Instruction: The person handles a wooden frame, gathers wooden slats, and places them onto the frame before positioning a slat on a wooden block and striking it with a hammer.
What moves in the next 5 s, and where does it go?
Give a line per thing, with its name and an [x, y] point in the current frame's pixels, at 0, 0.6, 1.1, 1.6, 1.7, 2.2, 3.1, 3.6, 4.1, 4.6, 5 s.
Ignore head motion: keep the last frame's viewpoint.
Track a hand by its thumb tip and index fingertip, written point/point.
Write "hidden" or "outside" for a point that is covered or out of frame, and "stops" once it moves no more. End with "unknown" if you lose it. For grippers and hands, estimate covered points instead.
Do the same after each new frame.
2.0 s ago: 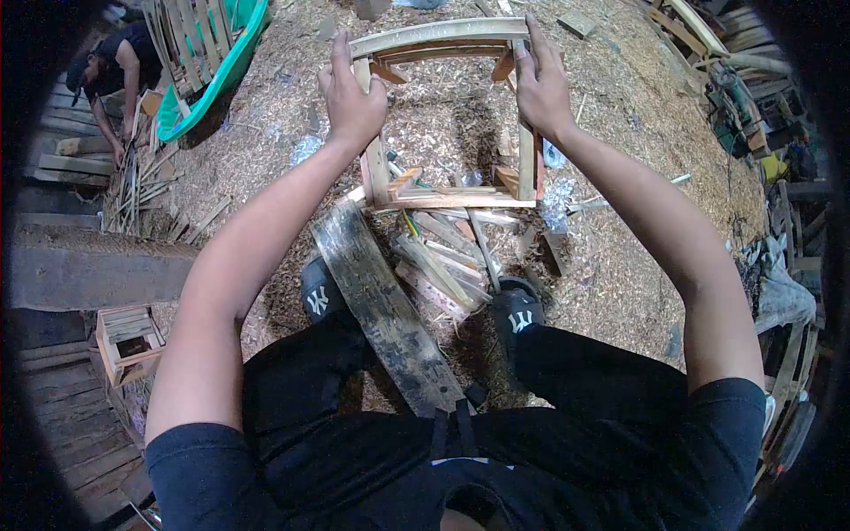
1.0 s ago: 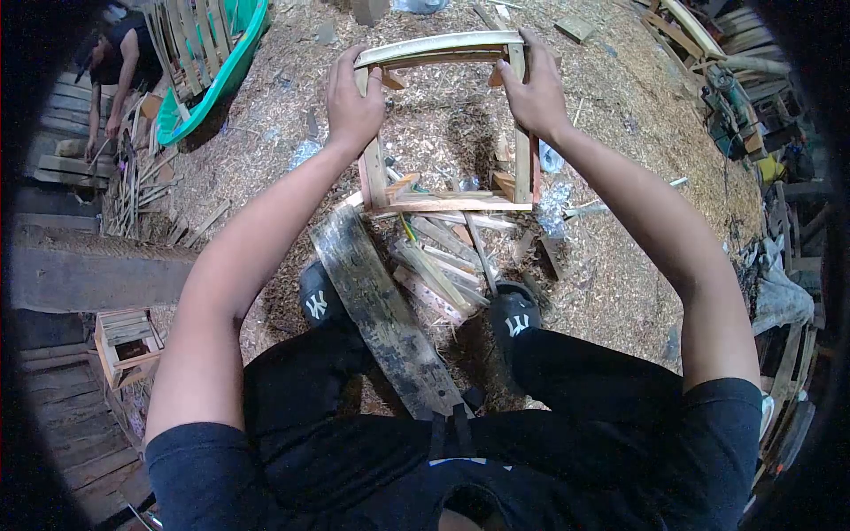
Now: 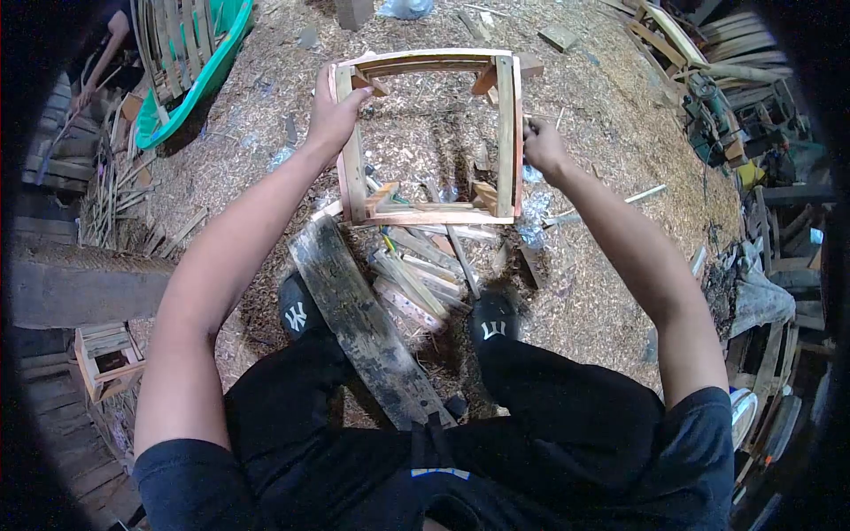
slatted wooden frame with legs: [429, 138] [426, 138] [419, 90] [403, 119] [401, 121] [420, 118] [419, 114] [411, 106] [409, 103] [413, 115] [427, 149]
pale curved wooden slat: [497, 101] [481, 147] stops
wooden-handled hammer: hidden hidden [419, 243] [419, 243] [419, 243] [419, 243] [419, 243] [388, 198] [385, 193] [462, 198] [482, 220]
left hand: [370, 88]/[347, 65] [366, 87]/[350, 74] [401, 46]/outside [446, 120]/[442, 66] [453, 117]/[447, 65] [365, 68]/[336, 43] [342, 69]/[347, 85] [337, 67]/[341, 82] [329, 72]/[337, 78] [334, 74]/[340, 86] [364, 119]/[374, 121]
right hand: [522, 130]/[514, 124] [484, 98]/[496, 78] [487, 87]/[497, 77] [474, 178]/[471, 172] [476, 174]/[474, 177] [477, 102]/[484, 73] [467, 193]/[470, 179] [415, 218]/[420, 202] [419, 216]/[428, 207] [488, 225]/[493, 225] [491, 220]/[499, 231]

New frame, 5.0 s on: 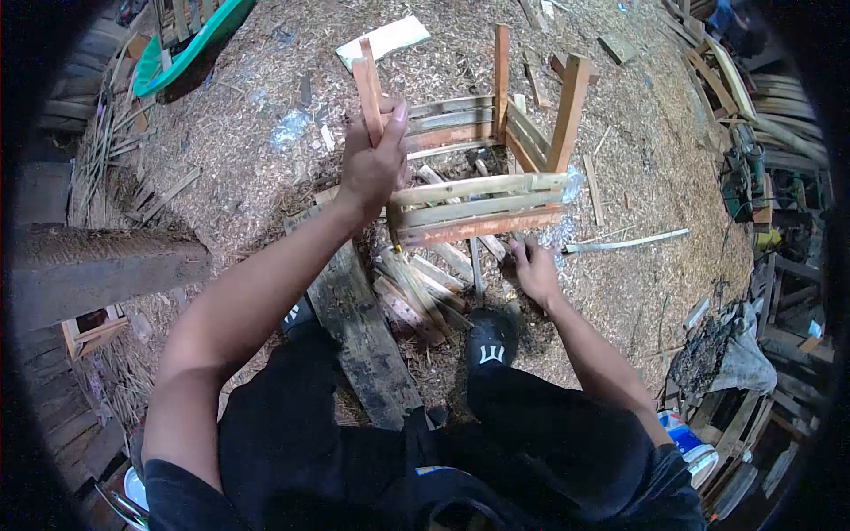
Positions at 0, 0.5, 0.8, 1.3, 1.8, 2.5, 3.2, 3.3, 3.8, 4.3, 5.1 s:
slatted wooden frame with legs: [471, 162] [461, 173] [458, 178] [457, 185] [454, 188] [462, 168] [467, 95] [467, 86] [472, 63] stops
wooden-handled hammer: [506, 239] [499, 229] [495, 223] [488, 214] stops
left hand: [401, 109]/[412, 112] [390, 125]/[399, 133] [375, 129]/[393, 142] [347, 152]/[386, 202] [359, 155]/[377, 207] [372, 147]/[375, 206] [366, 33]/[383, 88] [378, 33]/[390, 83] [394, 18]/[395, 60] [407, 26]/[399, 69] [407, 43]/[414, 67]
right hand: [515, 240]/[520, 251] [539, 224]/[535, 221] [595, 169]/[559, 148] [598, 162]/[550, 199] [592, 186]/[554, 209] [587, 194]/[564, 221] [577, 101]/[561, 121] [572, 93]/[557, 115] [563, 75]/[545, 95] [563, 79]/[546, 98] [576, 93]/[535, 85]

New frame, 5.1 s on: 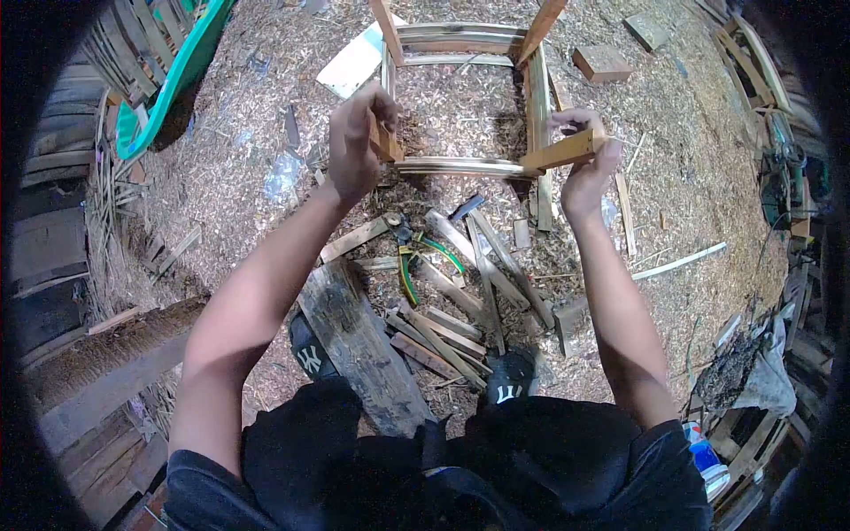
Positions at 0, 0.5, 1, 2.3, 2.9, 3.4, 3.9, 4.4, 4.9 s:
slatted wooden frame with legs: [467, 96] [471, 96] [482, 65] [452, 101] [447, 103] stops
pale curved wooden slat: hidden hidden hidden [438, 352] [438, 352] [438, 352] [438, 352] [439, 321] [463, 77]
left hand: [368, 104]/[393, 119] [429, 158]/[396, 102] [375, 111]/[349, 59] [334, 97]/[320, 57] [322, 108]/[316, 74] [288, 189]/[310, 184] [298, 199]/[318, 204] [297, 205]/[317, 210] [261, 138]/[295, 146]
right hand: [611, 138]/[556, 116] [517, 171]/[536, 155] [598, 133]/[574, 128] [561, 80]/[543, 95] [561, 96]/[548, 104] [532, 254]/[529, 244] [465, 335]/[468, 325] [470, 347]/[465, 335] [556, 111]/[528, 81]

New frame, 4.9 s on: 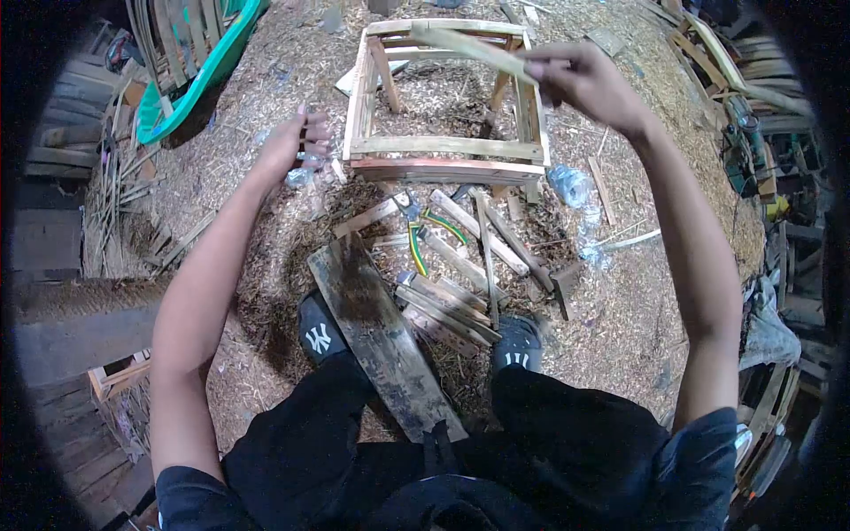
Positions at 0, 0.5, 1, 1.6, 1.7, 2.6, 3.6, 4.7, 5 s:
pale curved wooden slat: [475, 50] [428, 38] [435, 37] [440, 49] [415, 79] [369, 81] [363, 92] stops
left hand: [306, 108]/[327, 124] [353, 45]/[355, 44] [377, 51]/[371, 37] [356, 60]/[365, 42] [356, 62]/[363, 45] [356, 66]/[367, 54] [358, 73]/[358, 61] stops
right hand: [531, 71]/[512, 58] [471, 35]/[458, 33] [467, 50]/[458, 38] [444, 54]/[435, 51] [408, 69]/[409, 73] [367, 70]/[370, 75] [358, 86]/[369, 88] [353, 89]/[360, 95] [354, 89]/[360, 98]

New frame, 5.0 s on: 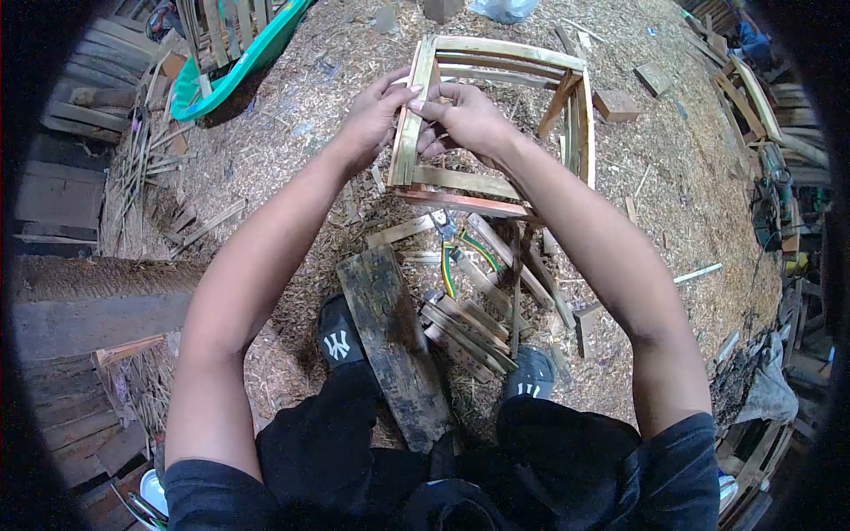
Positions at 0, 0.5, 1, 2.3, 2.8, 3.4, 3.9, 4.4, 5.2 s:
slatted wooden frame with legs: [491, 126] [491, 127] [492, 127] [501, 150] stops
pale curved wooden slat: [413, 110] [414, 110] [415, 110] [416, 111] [420, 104] [429, 100] [293, 284] [338, 292] [357, 299]
wooden-handled hammer: [543, 275] [543, 275] [543, 275] [543, 275] [543, 275] [543, 275] [543, 275] [543, 275] [516, 286]
left hand: [412, 90]/[413, 73] [415, 85]/[415, 69] [414, 86]/[412, 65] [415, 92]/[427, 66] [408, 51]/[403, 35] [420, 45]/[415, 34] [317, 254]/[316, 220] [355, 299]/[360, 275] [362, 302]/[377, 278]
right hand: [411, 104]/[414, 112] [410, 104]/[412, 117] [410, 107]/[414, 119] [415, 106]/[416, 122] [415, 107]/[410, 116] [437, 125]/[432, 129] [533, 262]/[522, 236] [554, 246]/[549, 238] [531, 313]/[531, 293]

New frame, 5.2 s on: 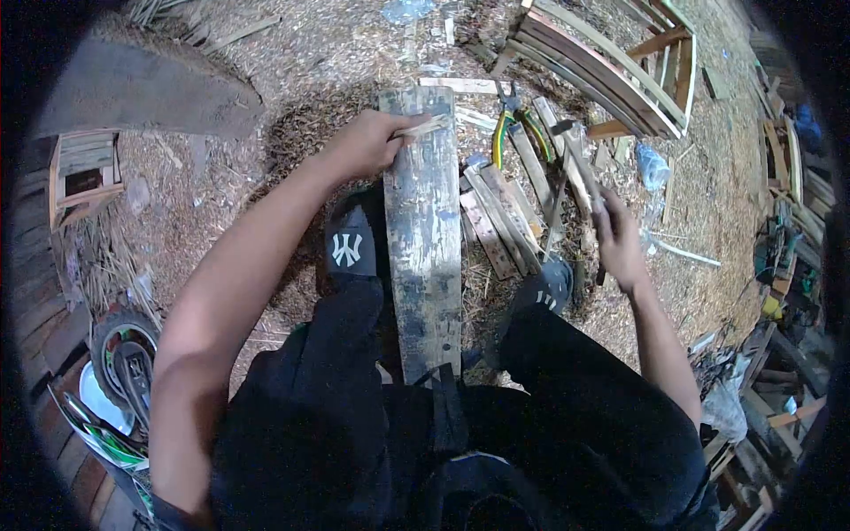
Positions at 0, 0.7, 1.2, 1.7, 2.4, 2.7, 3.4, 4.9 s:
pale curved wooden slat: [396, 135] [384, 142] [382, 141] [383, 142] [385, 130] [383, 132] [385, 131] [411, 108]
wooden-handled hammer: [583, 175] [500, 151] [481, 156] [485, 162] [503, 151] [509, 148] [518, 142] [520, 173]
left hand: [401, 141]/[430, 118] [398, 143]/[425, 123] [393, 144]/[411, 131] [395, 146]/[400, 135] [408, 134]/[426, 124] [403, 136]/[438, 115] [400, 137]/[454, 107] [427, 107]/[438, 106]
right hand: [595, 207]/[594, 190] [511, 174]/[503, 151] [494, 175]/[484, 154] [497, 178]/[489, 157] [518, 185]/[514, 154] [522, 184]/[518, 152] [523, 179]/[529, 142] [541, 139]/[543, 125]

